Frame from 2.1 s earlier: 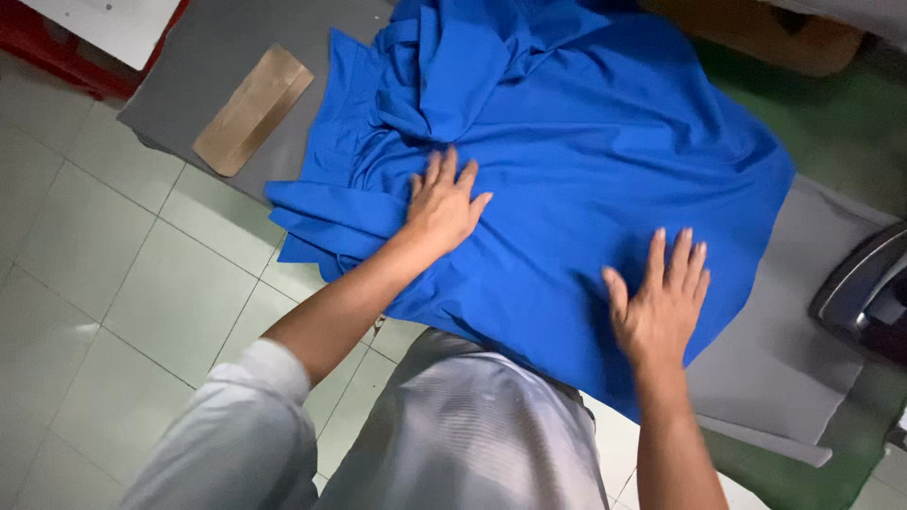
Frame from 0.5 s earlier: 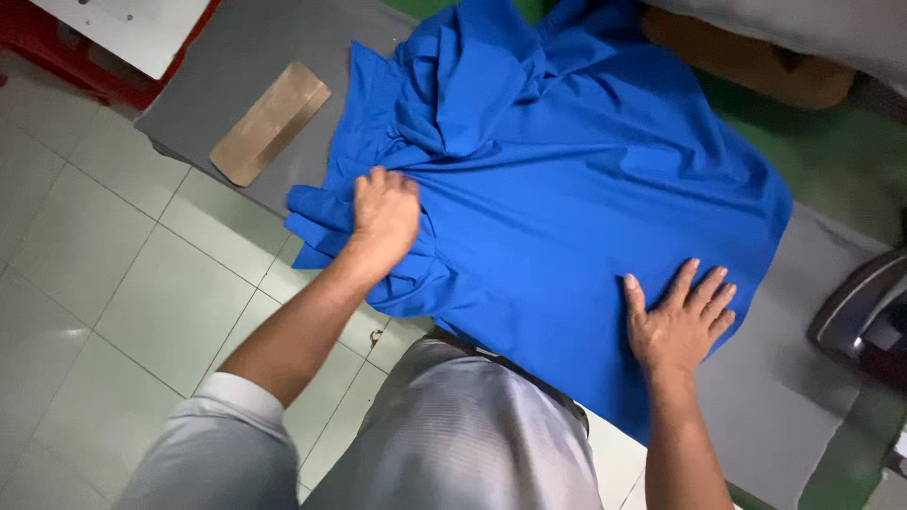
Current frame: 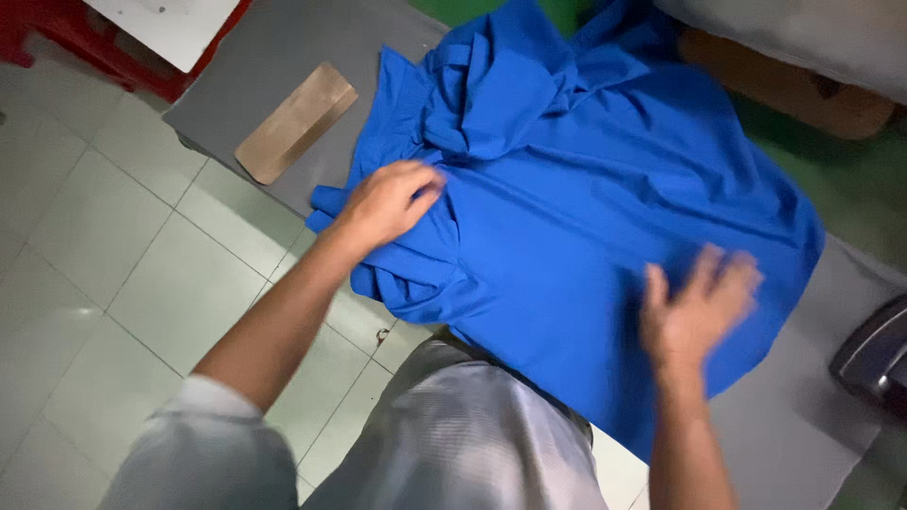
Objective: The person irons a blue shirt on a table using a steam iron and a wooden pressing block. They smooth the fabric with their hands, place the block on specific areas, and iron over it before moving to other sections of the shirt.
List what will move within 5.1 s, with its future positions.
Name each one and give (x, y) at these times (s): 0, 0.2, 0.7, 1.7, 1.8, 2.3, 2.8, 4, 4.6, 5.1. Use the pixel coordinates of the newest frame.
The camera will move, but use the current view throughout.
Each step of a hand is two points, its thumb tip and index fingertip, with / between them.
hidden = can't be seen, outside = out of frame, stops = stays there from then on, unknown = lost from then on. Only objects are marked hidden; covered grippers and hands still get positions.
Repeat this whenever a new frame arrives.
blue shirt: (581, 213) (580, 212) (580, 210) (579, 220) (584, 223) (595, 225) (593, 227) (571, 197) (573, 210) (570, 206)
black steam iron with hose: (879, 357) (879, 357) (879, 357) (879, 357) (879, 357) (879, 357) outside (547, 253) (573, 274) (627, 365)
left hand: (435, 196)/(443, 183) (395, 234)/(393, 209) (420, 225)/(408, 209) (496, 223)/(509, 187) (517, 270)/(529, 242) (604, 356)/(609, 302) (708, 447)/(720, 385) (455, 282)/(442, 226) (467, 316)/(466, 299) (450, 286)/(465, 258)
right hand: (644, 272)/(700, 253) (480, 259)/(480, 227) (455, 265)/(451, 227) (749, 328)/(789, 314) (673, 360)/(725, 327) (673, 358)/(752, 328) outside (490, 269)/(537, 244) (516, 301)/(559, 273) (580, 388)/(623, 370)

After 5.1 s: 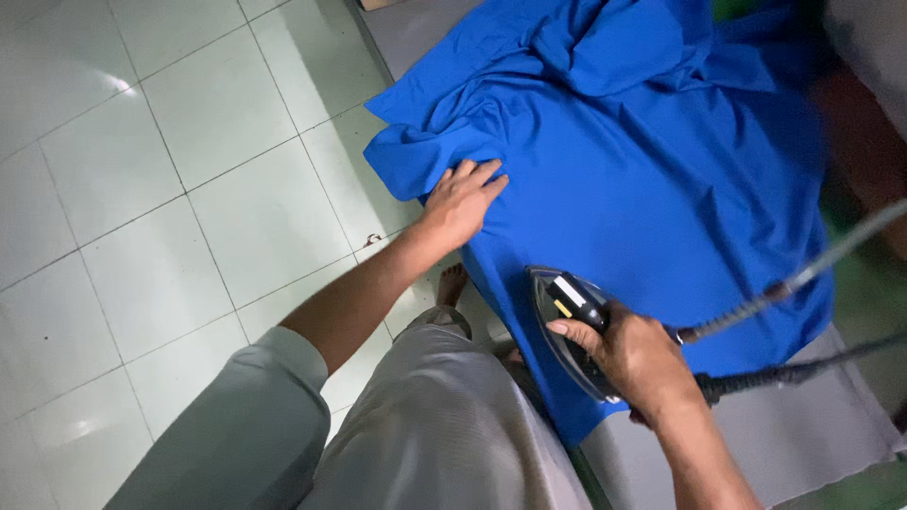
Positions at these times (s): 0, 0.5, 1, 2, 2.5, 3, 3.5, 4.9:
black steam iron with hose: (595, 340) (567, 304) (545, 249) (542, 343) (576, 293) (549, 234) (566, 352) (574, 176)
left hand: (479, 196)/(506, 180) (457, 192)/(522, 155) (451, 191)/(525, 148) (444, 187)/(526, 148) (447, 185)/(524, 147) (454, 185)/(522, 149) (448, 185)/(528, 151) (483, 154)/(486, 146)
right hand: (553, 318)/(594, 332) (535, 265)/(574, 293) (509, 206)/(552, 234) (507, 319)/(532, 340) (546, 255)/(573, 277) (511, 192)/(545, 217) (542, 333)/(568, 344) (531, 126)/(569, 162)

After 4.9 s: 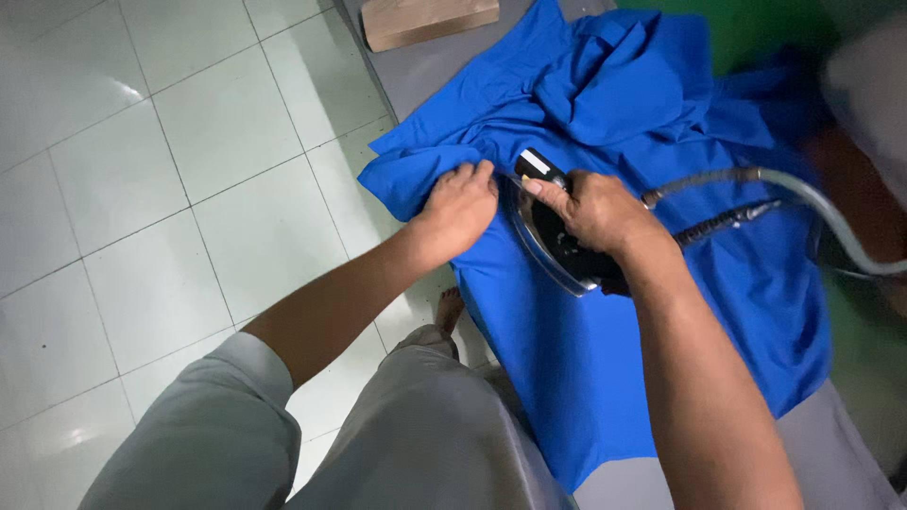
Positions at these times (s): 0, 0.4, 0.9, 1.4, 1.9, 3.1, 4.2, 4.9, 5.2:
black steam iron with hose: (570, 229) (562, 208) (590, 276) (572, 249) (593, 332) (519, 337) (562, 360) (547, 313) (566, 400)
left hand: (482, 197)/(485, 188) (483, 229)/(477, 203) (500, 212)/(523, 176) (489, 253)/(509, 231) (490, 287)/(506, 262) (462, 264)/(488, 235) (488, 257)/(516, 217) (478, 245)/(507, 197) (478, 245)/(506, 202)
right hand: (529, 181)/(566, 214) (521, 154)/(554, 190) (557, 228)/(586, 260) (535, 200)/(571, 233) (568, 291)/(594, 329) (480, 307)/(506, 327) (541, 322)/(566, 348) (523, 266)/(548, 295) (544, 366)/(567, 383)

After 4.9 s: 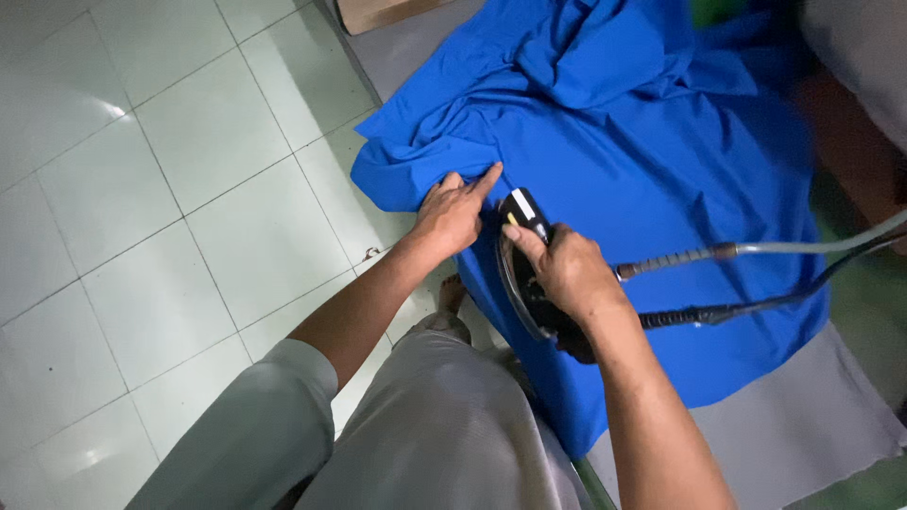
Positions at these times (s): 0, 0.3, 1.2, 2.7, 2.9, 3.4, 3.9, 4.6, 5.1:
blue shirt: (612, 181) (610, 180) (616, 186) (607, 206) stops
black steam iron with hose: (546, 276) (571, 358) (577, 241) (599, 225) (639, 268) (646, 346) (553, 359) (579, 377) (529, 308)
left hand: (473, 219)/(497, 168) (473, 220)/(497, 175) (495, 182)/(500, 173) (607, 435)/(644, 393) (606, 454)/(643, 400) (611, 486)/(629, 418) outside/(626, 453) (489, 267)/(523, 240) (481, 220)/(515, 187)
right hand: (518, 230)/(545, 260) (546, 327)/(571, 344) (550, 191)/(583, 222) (563, 180)/(599, 211) (609, 225)/(641, 257) (613, 315)/(642, 332) (491, 353)/(523, 339) (550, 344)/(580, 356) (491, 282)/(515, 297)

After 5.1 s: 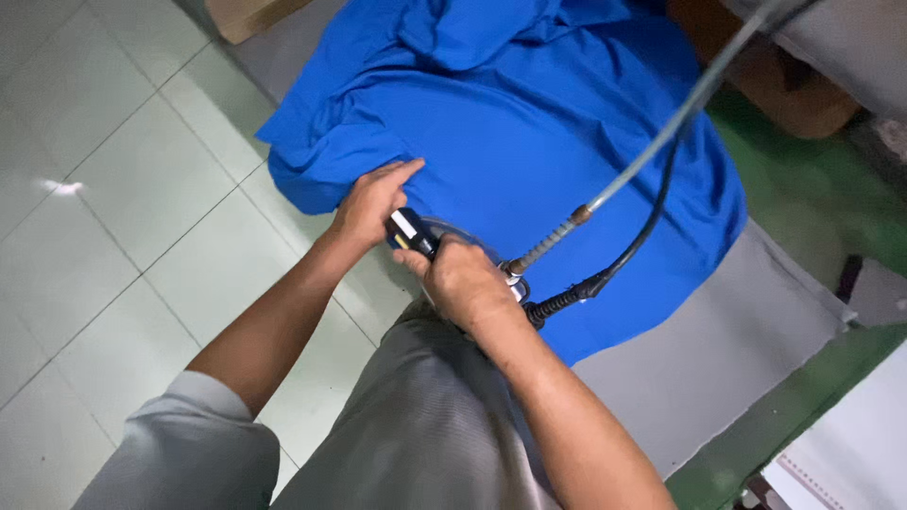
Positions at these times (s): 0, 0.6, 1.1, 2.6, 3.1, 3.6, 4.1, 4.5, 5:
black steam iron with hose: (451, 269) (592, 282) (502, 217) (473, 282) (467, 266) (492, 307) (560, 337) (595, 361) (648, 397)
wooden pressing block: (252, 14) (252, 14) (252, 14) (252, 14) (252, 14) outside (475, 211) (478, 222) (558, 306)
left hand: (402, 200)/(424, 159) (469, 248)/(457, 185) (459, 275)/(433, 213) (418, 226)/(428, 191) (315, 54)/(300, 5) (275, 25)/outside (466, 220)/(469, 167) (484, 243)/(499, 198) (561, 318)/(573, 273)
right hand: (403, 252)/(439, 263) (570, 248)/(596, 276) (456, 184)/(499, 204) (428, 250)/(469, 267) (414, 250)/(457, 271) (430, 317)/(480, 314) (505, 358)/(552, 351) (549, 372)/(585, 369) (613, 397)/(644, 407)

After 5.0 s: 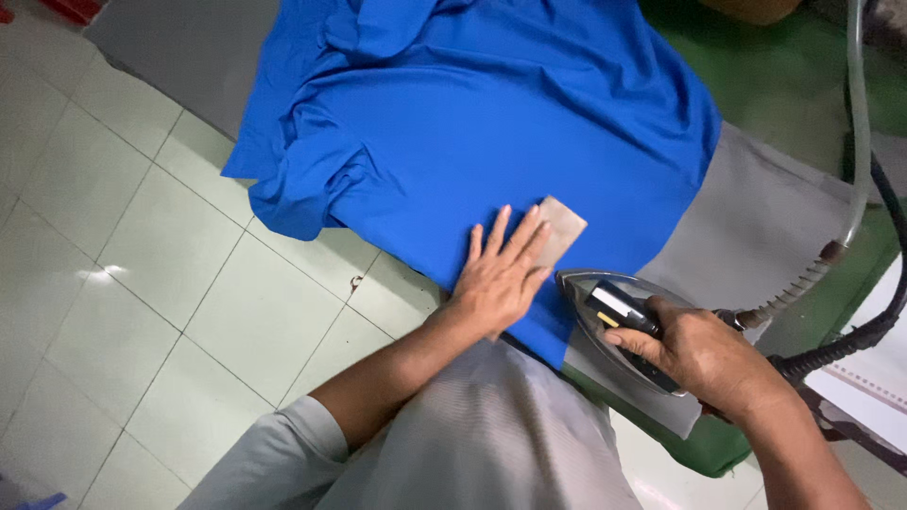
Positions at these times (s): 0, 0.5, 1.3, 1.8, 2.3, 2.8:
black steam iron with hose: (645, 329) (712, 346) (542, 329) (561, 351) (592, 299) (632, 194)
wooden pressing block: (529, 258) (591, 289) (466, 194) stops
left hand: (547, 272)/(548, 224) (606, 319)/(608, 264) (527, 219)/(534, 186) (618, 280)/(660, 251) (534, 234)/(550, 199) (561, 365)/(593, 311)
right hand: (607, 335)/(646, 339) (706, 306)/(729, 341) (482, 336)/(533, 335) (514, 347)/(555, 361) (571, 257)/(599, 284) (623, 129)/(646, 174)

